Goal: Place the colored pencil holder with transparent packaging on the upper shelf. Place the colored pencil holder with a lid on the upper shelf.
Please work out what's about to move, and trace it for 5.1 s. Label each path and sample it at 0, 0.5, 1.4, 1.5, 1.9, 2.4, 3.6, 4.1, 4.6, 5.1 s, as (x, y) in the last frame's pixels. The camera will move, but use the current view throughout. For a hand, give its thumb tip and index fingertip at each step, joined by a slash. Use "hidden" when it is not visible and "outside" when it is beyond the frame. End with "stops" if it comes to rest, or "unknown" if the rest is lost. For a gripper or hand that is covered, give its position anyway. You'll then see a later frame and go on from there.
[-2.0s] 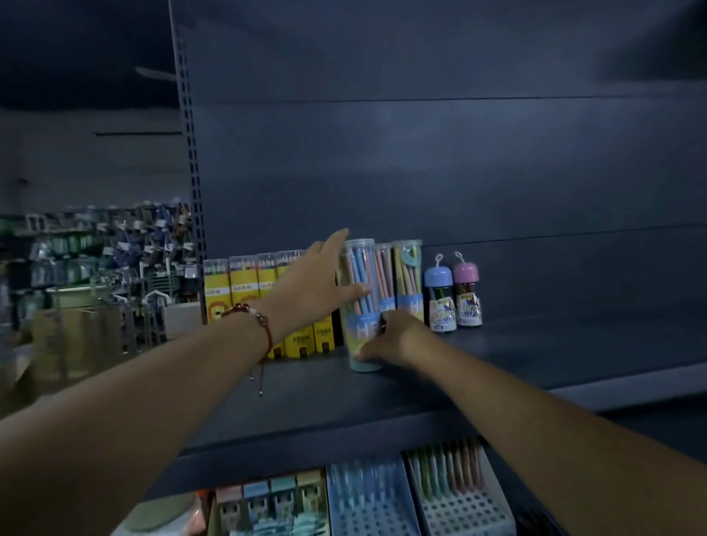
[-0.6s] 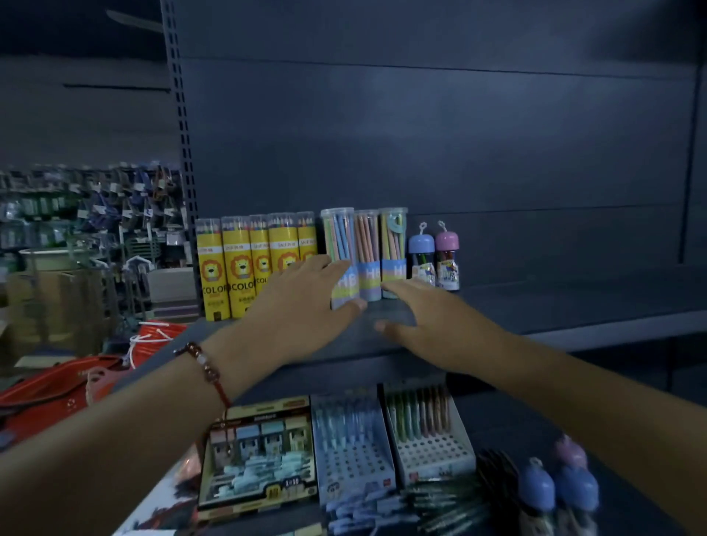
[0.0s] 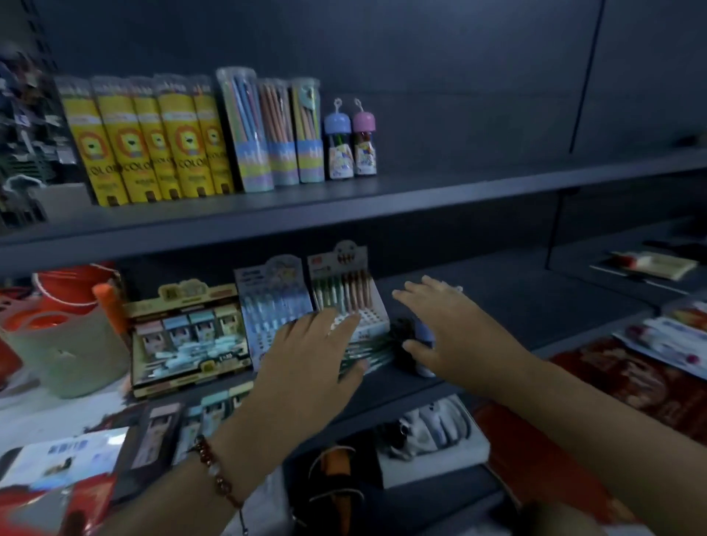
blue-lidded pencil holder: (423, 335) (423, 335) (413, 347) (409, 349) (415, 365) (387, 392) (293, 96) (272, 101) (273, 101) (295, 97)
blue-lidded pencil holder: (451, 330) (451, 330) (451, 330) (451, 330) (456, 337) (455, 377) (383, 123) (354, 140) (345, 147) (340, 138)
left hand: (370, 352)/(360, 301) (406, 379)/(394, 344) (428, 353)/(414, 343) (422, 350)/(409, 345) (428, 362)/(416, 365) (396, 378)/(393, 373) (300, 64)/(300, 88) (265, 64)/(273, 88) (268, 63)/(272, 87) (306, 78)/(296, 90)
right hand: (398, 335)/(391, 280) (429, 358)/(433, 313) (479, 333)/(492, 313) (463, 354)/(483, 335) (436, 360)/(453, 345) (432, 375)/(426, 369) (370, 151)/(373, 139) (347, 163)/(349, 155) (335, 164)/(342, 159) (292, 122)/(301, 103)

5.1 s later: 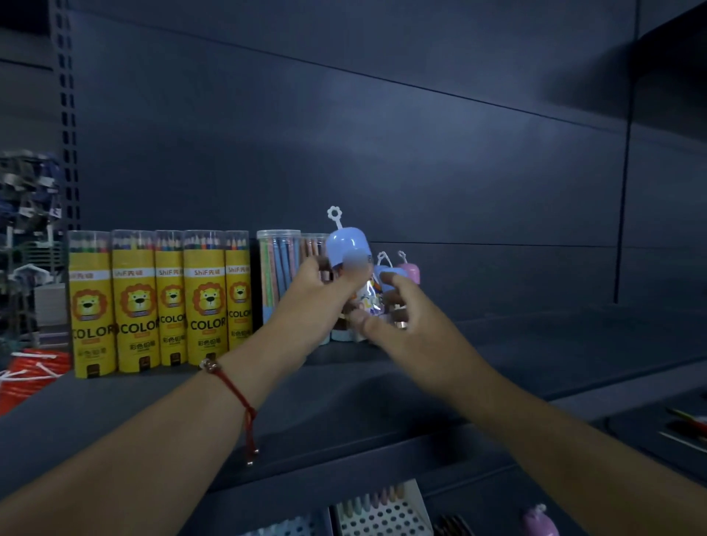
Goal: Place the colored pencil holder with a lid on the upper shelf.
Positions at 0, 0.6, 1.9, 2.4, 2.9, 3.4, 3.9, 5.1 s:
blue-lidded pencil holder: (353, 276) (435, 315) (412, 311) stops
pink-lidded pencil holder: (539, 524) (539, 524) (539, 524) (539, 524) (539, 524) (539, 524) outside outside
left hand: (371, 258)/(351, 261) (384, 306)/(378, 287) (399, 348)/(382, 308) outside outside outside outside outside
right hand: (351, 313)/(363, 288) (421, 349)/(429, 329) (425, 369)/(426, 313) outside/(570, 535) outside outside outside outside

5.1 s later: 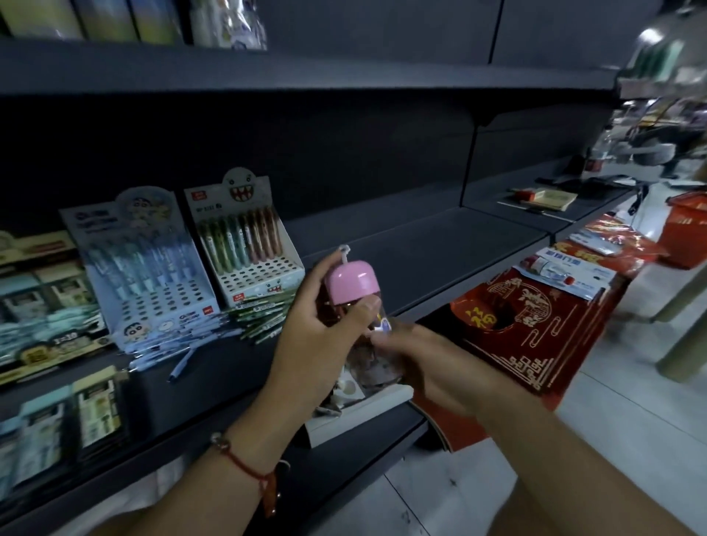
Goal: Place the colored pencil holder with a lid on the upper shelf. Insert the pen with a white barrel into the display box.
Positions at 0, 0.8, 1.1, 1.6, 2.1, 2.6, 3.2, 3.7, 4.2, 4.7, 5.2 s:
pink-lidded pencil holder: (359, 309) outside outside outside outside outside outside hidden hidden hidden hidden
left hand: (373, 301)/(349, 248) outside (178, 4)/outside (201, 18)/outside outside outside outside outside outside outside outside
right hand: (362, 339)/(352, 330) (348, 28)/outside outside (255, 29)/(265, 23) outside (50, 106)/outside (58, 500)/(67, 393) (8, 404)/(17, 349) outside outside (8, 328)/outside

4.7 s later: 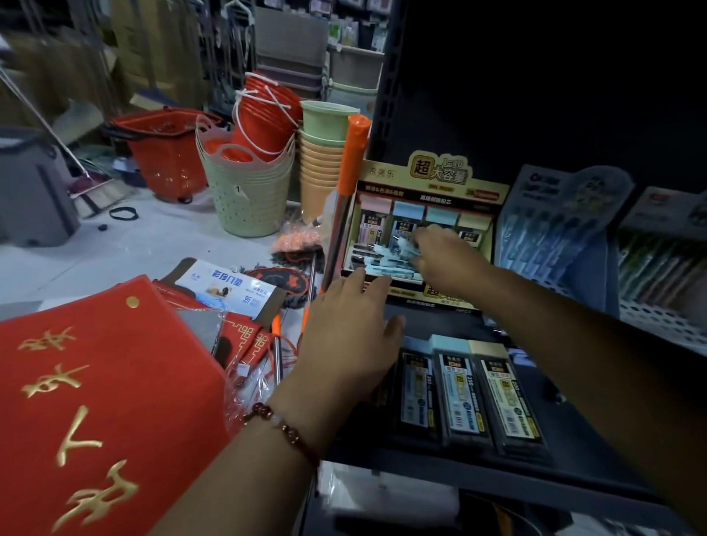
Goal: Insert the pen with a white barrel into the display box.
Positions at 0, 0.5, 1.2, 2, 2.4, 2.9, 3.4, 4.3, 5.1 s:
white and pale blue pen: hidden (409, 243) (515, 283) (568, 302) (552, 244) (516, 237) stops
white and pale blue pen: hidden hidden (505, 282) (494, 280) (483, 264) (471, 259) (469, 260) (529, 312) (565, 257)
white and pale blue pen: hidden hidden (490, 278) (478, 278) (470, 257) (458, 255) (457, 256) (493, 288) (466, 270)
left hand: (401, 311)/(386, 265) (404, 311)/(388, 270) (504, 309)/(504, 319) (487, 296)/(491, 313) (476, 269)/(468, 278) (460, 268)/(443, 273) (461, 274)/(461, 297) (492, 302)/(503, 304) (462, 282)/(462, 282)
right hand: (413, 256)/(413, 241) (424, 253)/(416, 238) (490, 271)/(461, 277) (557, 293)/(535, 301) (539, 245)/(528, 250) (509, 257)/(514, 255) (512, 256)/(514, 249) (533, 294)/(524, 303) (559, 248)/(568, 247)

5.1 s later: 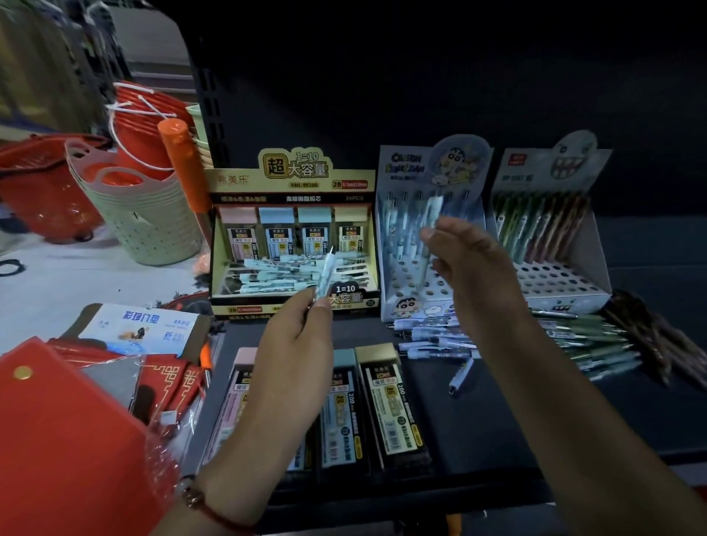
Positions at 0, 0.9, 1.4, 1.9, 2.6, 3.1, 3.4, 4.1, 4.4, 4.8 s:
white and pale blue pen: (428, 241) (401, 233) stops
white and pale blue pen: (325, 277) (333, 277) (347, 280) (484, 320) (473, 297) (456, 235) (442, 225) (418, 227) (417, 230) (405, 232)
left hand: (318, 294)/(328, 290) (335, 299)/(336, 273) (328, 298)/(357, 313) (407, 328)/(416, 361) (415, 377)/(403, 322) (408, 362)/(391, 295) (400, 353)/(386, 303) (383, 339)/(368, 286) (368, 343)/(353, 286) (302, 340)/(286, 290)
right hand: (421, 233)/(430, 230) (399, 235)/(405, 232) (364, 269)/(351, 268) (427, 290)/(436, 315) (442, 269)/(457, 250) (447, 226)/(457, 220) (438, 223)/(448, 220) (423, 235)/(423, 252) (424, 240)/(422, 233) (298, 272)/(298, 242)

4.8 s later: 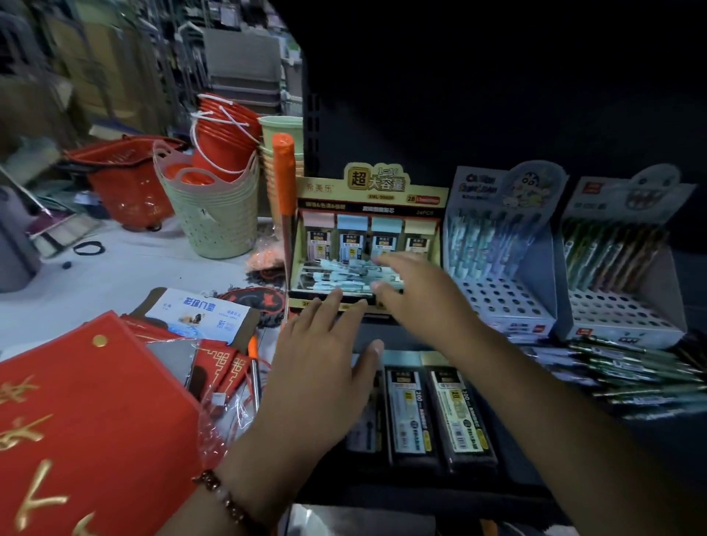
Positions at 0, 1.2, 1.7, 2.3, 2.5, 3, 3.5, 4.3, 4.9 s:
white and pale blue pen: hidden (398, 231) (481, 288) (534, 272) (534, 256) (465, 251) (456, 251) (473, 257) (473, 257)
white and pale blue pen: hidden (373, 247) (463, 312) (434, 297) (423, 300) (398, 279) (414, 282) (458, 299) (513, 298)
white and pale blue pen: hidden (368, 270) (450, 312) (422, 294) (412, 297) (385, 279) (399, 284) (444, 303) (440, 300)
left hand: (380, 336)/(364, 290) (355, 312)/(352, 286) (487, 330)/(468, 323) (427, 307)/(450, 334) (411, 308)/(433, 322) (397, 294)/(404, 306) (412, 299)/(424, 308) (457, 318)/(470, 327) (456, 310)/(444, 346)
right hand: (373, 275)/(372, 248) (354, 216)/(345, 243) (466, 302)/(447, 324) (528, 268)/(525, 265) (519, 260)/(533, 255) (460, 256)/(463, 249) (456, 260)/(458, 258) (449, 300)/(444, 311) (525, 280)/(524, 275)

